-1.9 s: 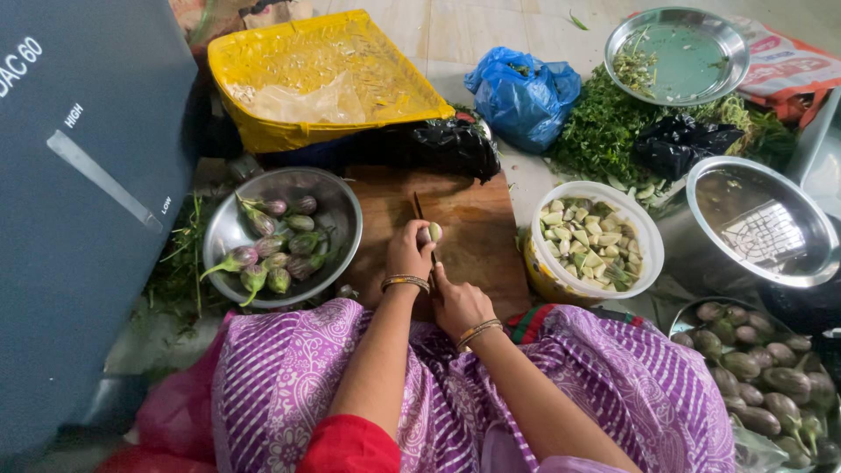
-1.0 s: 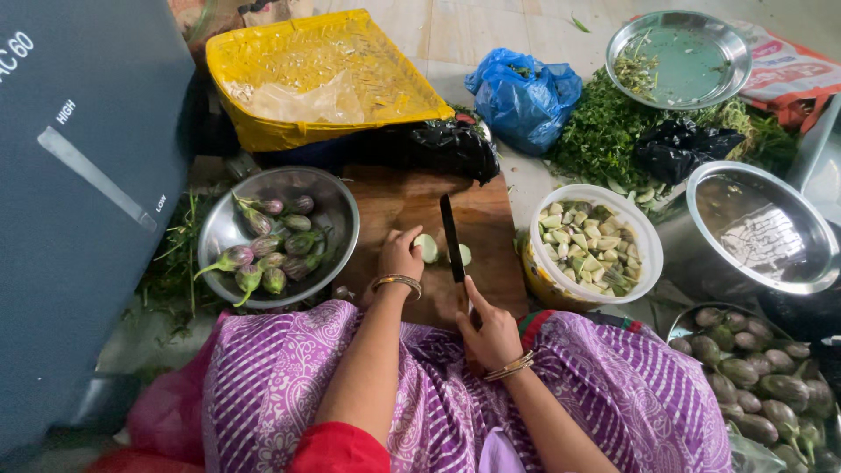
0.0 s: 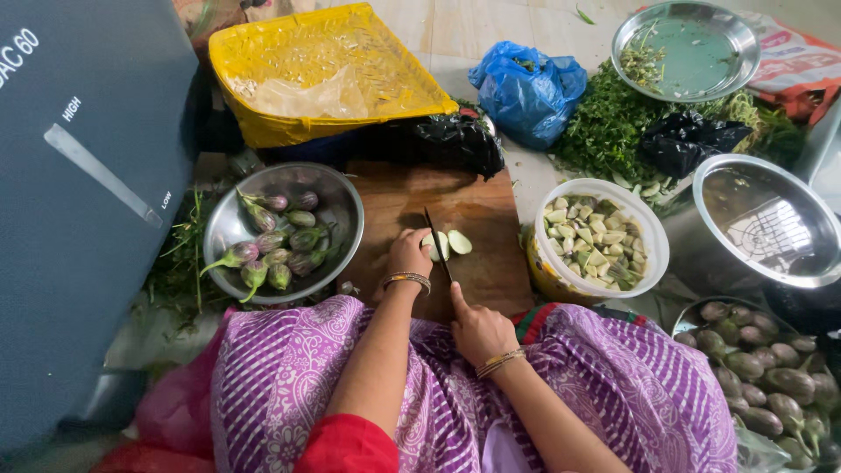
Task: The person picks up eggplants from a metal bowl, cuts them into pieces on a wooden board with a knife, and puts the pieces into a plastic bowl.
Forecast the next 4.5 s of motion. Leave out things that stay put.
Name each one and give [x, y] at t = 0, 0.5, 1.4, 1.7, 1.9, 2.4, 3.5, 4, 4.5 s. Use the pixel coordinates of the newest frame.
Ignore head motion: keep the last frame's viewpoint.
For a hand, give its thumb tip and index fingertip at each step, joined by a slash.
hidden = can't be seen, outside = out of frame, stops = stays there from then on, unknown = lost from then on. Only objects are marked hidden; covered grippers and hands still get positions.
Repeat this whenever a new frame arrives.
knife with dark blade and wooden handle: [442, 256] [442, 256] [447, 237] [470, 244] [454, 245] [439, 241] [469, 251] [456, 241] [457, 245]
small purple eggplant: [436, 244] [431, 252] [440, 240] [449, 236] [443, 239] [447, 238] [450, 243] stops
left hand: [428, 246]/[427, 228] [423, 256]/[418, 243] [424, 247]/[421, 217] [440, 243]/[443, 227] [432, 247]/[435, 237] [429, 248]/[432, 245] [454, 258]/[451, 233] [451, 255]/[451, 244] [458, 253]/[449, 237]
right hand: [456, 327]/[457, 282] [451, 321]/[456, 279] [458, 295]/[463, 257] [471, 301]/[482, 264] [461, 310]/[468, 269] [449, 302]/[450, 267] [470, 307]/[477, 266] [460, 299]/[461, 263] [472, 309]/[471, 270]

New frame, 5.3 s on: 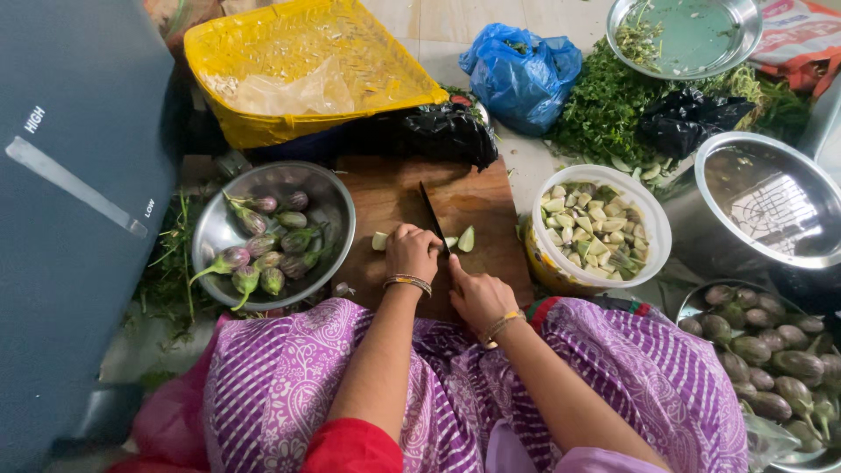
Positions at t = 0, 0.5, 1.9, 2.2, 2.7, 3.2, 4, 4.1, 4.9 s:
knife with dark blade and wooden handle: [439, 233] [482, 242] [519, 246] [517, 244] [519, 245] [527, 237] [517, 277] [518, 213] [515, 243]
small purple eggplant: [445, 242] [445, 241] [460, 237] [473, 242] [488, 237] [498, 228] [529, 167] [594, 177] hidden
left hand: [436, 249]/[437, 246] [459, 258]/[452, 230] [495, 243]/[469, 212] [490, 249]/[460, 219] [488, 246]/[489, 214] [504, 240]/[502, 219] [550, 166]/[530, 163] [612, 177]/[597, 166] [454, 249]/[454, 243]
right hand: [454, 295]/[452, 256] [483, 292]/[493, 251] [516, 277]/[528, 249] [516, 272]/[525, 247] [515, 270]/[526, 245] [524, 257]/[533, 237] [517, 266]/[524, 246] [513, 272]/[515, 267] [512, 265]/[524, 244]

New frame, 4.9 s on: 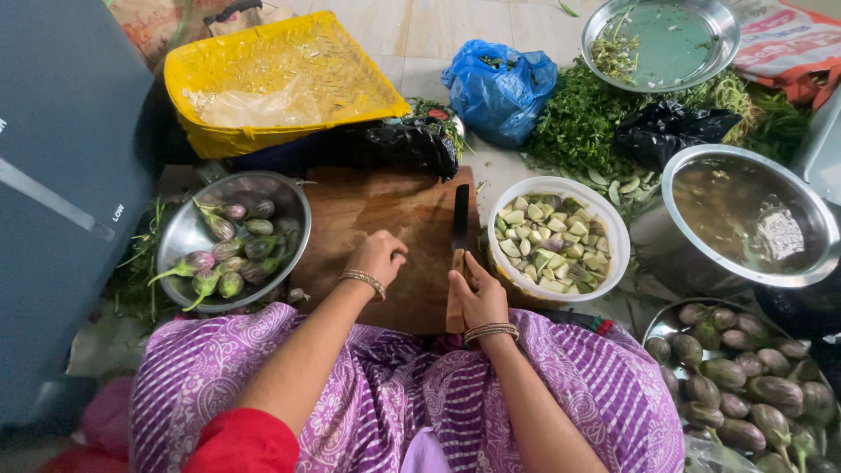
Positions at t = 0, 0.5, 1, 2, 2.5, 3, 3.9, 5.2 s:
knife with dark blade and wooden handle: [459, 252] [456, 278] [530, 264] [499, 280] [521, 244] [407, 248] [398, 251] [393, 246]
small green-purple eggplant: [260, 246] [260, 246] [260, 246] [259, 214] [312, 203] [388, 248] [387, 251] [378, 247]
left hand: [403, 258]/[404, 252] [520, 225]/[521, 215] [242, 233]/[240, 227] [269, 224]/[255, 203] [326, 215]/[316, 185] [394, 259]/[391, 235] [396, 261]/[392, 240] [387, 255]/[376, 228]
right hand: [452, 274]/[470, 253] [454, 286]/[467, 272] [527, 278]/[528, 265] [502, 303]/[494, 283] [470, 293]/[479, 289] [416, 314]/[423, 274] [409, 324]/[414, 280] [418, 308]/[425, 270]

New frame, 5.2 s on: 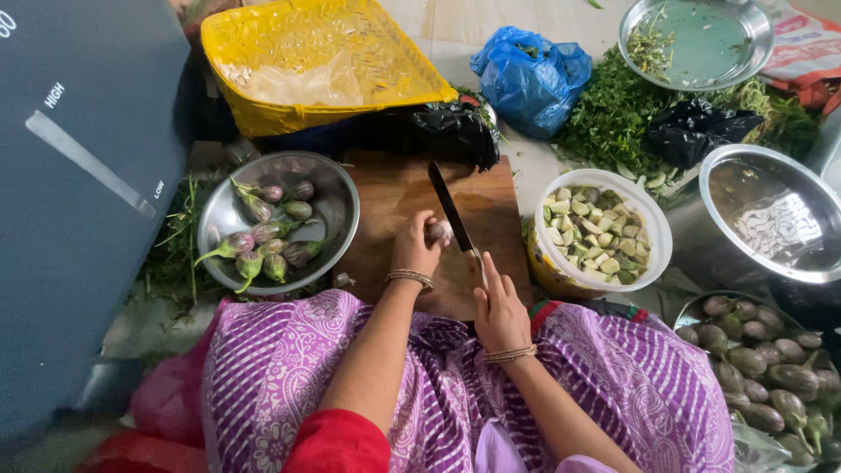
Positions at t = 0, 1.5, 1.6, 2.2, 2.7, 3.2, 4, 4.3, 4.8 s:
knife with dark blade and wooden handle: [459, 230] [443, 241] [442, 233] [454, 252] stops
small green-purple eggplant: [438, 231] [433, 222] [428, 224] stops
left hand: [440, 240]/[432, 212] [433, 223]/[426, 206] [426, 227]/[426, 206] [427, 227]/[426, 214] [430, 233]/[419, 211] [432, 233]/[423, 210] [432, 231]/[417, 202] [431, 234]/[424, 211] [433, 233]/[423, 208]
right hand: [481, 292]/[489, 256] [457, 311]/[459, 269] [447, 300]/[454, 260] [475, 260]/[473, 234] [495, 270]/[498, 246] [502, 260]/[509, 230] [512, 281]/[508, 268] [473, 255]/[472, 238] [486, 252]/[494, 250]

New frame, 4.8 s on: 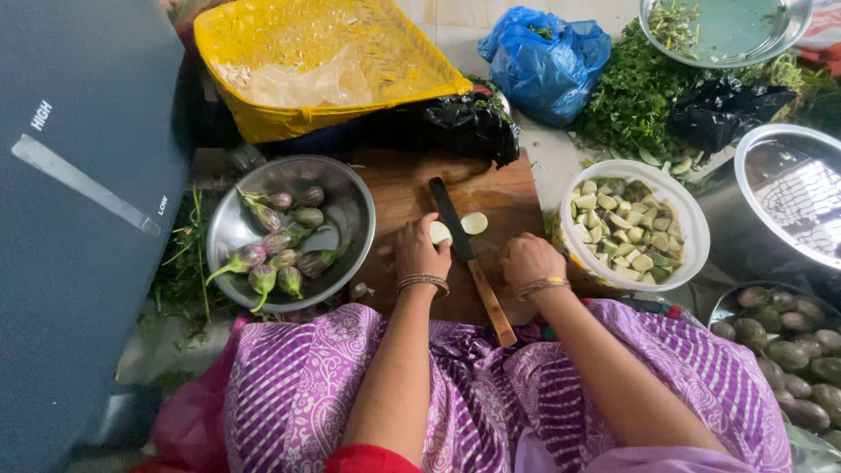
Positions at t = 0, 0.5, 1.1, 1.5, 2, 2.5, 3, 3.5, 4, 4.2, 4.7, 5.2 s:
knife with dark blade and wooden handle: [470, 260] [471, 262] [467, 247] [457, 248] [449, 239] [443, 243] [443, 235] [441, 220] [452, 249] [454, 254] [450, 238] [493, 251]
small green-purple eggplant: [438, 233] [438, 232] [440, 231] [435, 229] [439, 229] [437, 232] [441, 235] [438, 243] [442, 244] [442, 245] [442, 241] [462, 235]
left hand: [447, 242]/[436, 216] [443, 241]/[435, 215] [446, 239]/[434, 216] [440, 237]/[427, 221] [434, 240]/[428, 221] [434, 238]/[423, 211] [438, 242]/[431, 221] [438, 251]/[432, 230] [435, 251]/[432, 238] [438, 252]/[435, 242] [427, 247]/[429, 223] [464, 246]/[460, 224]
right hand: [504, 259]/[513, 257] [483, 284]/[507, 264] [477, 301]/[487, 263] [472, 306]/[481, 272] [459, 303]/[464, 260] [455, 306]/[455, 264] [458, 300]/[460, 254] [456, 282]/[458, 241] [466, 314]/[469, 268] [466, 313]/[468, 268] [462, 293]/[465, 252] [492, 309]/[506, 267]

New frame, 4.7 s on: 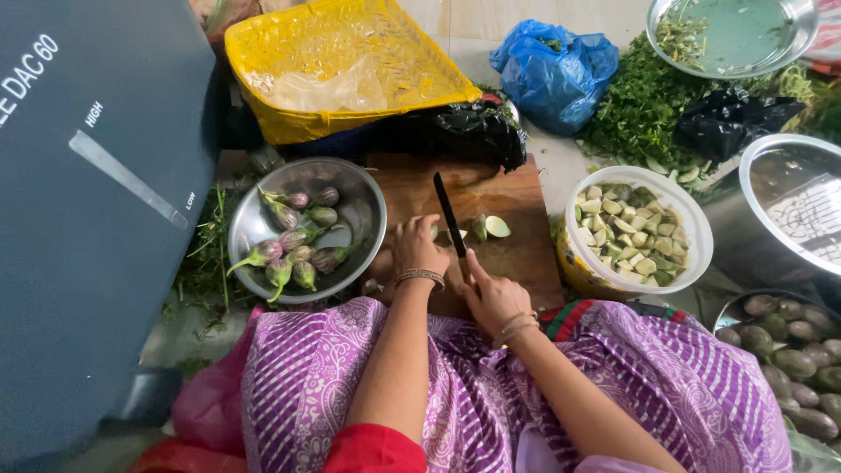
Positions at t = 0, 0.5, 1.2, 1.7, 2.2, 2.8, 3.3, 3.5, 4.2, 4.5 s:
knife with dark blade and wooden handle: [455, 234] [496, 247] [466, 224] [476, 247] [508, 242] [495, 246] [485, 215] [489, 231] [482, 231] [477, 217]
small green-purple eggplant: [447, 236] [467, 231] [470, 231] [466, 224] [481, 221] [484, 232] stops
left hand: [432, 242]/[435, 219] [468, 242]/[465, 221] [462, 241]/[461, 233] [454, 231]/[449, 219] [491, 236]/[484, 209] [481, 245]/[481, 221] [484, 241]/[483, 228] [482, 243]/[485, 216] [474, 237]/[474, 231] [476, 236]/[473, 223]
right hand: [464, 287]/[469, 248] [493, 302]/[508, 262] [480, 287]/[481, 246] [487, 312]/[492, 269] [503, 294]/[519, 255] [496, 307]/[505, 267] [490, 276]/[494, 237] [495, 292]/[500, 253] [485, 297]/[490, 257] [478, 274]/[484, 237]

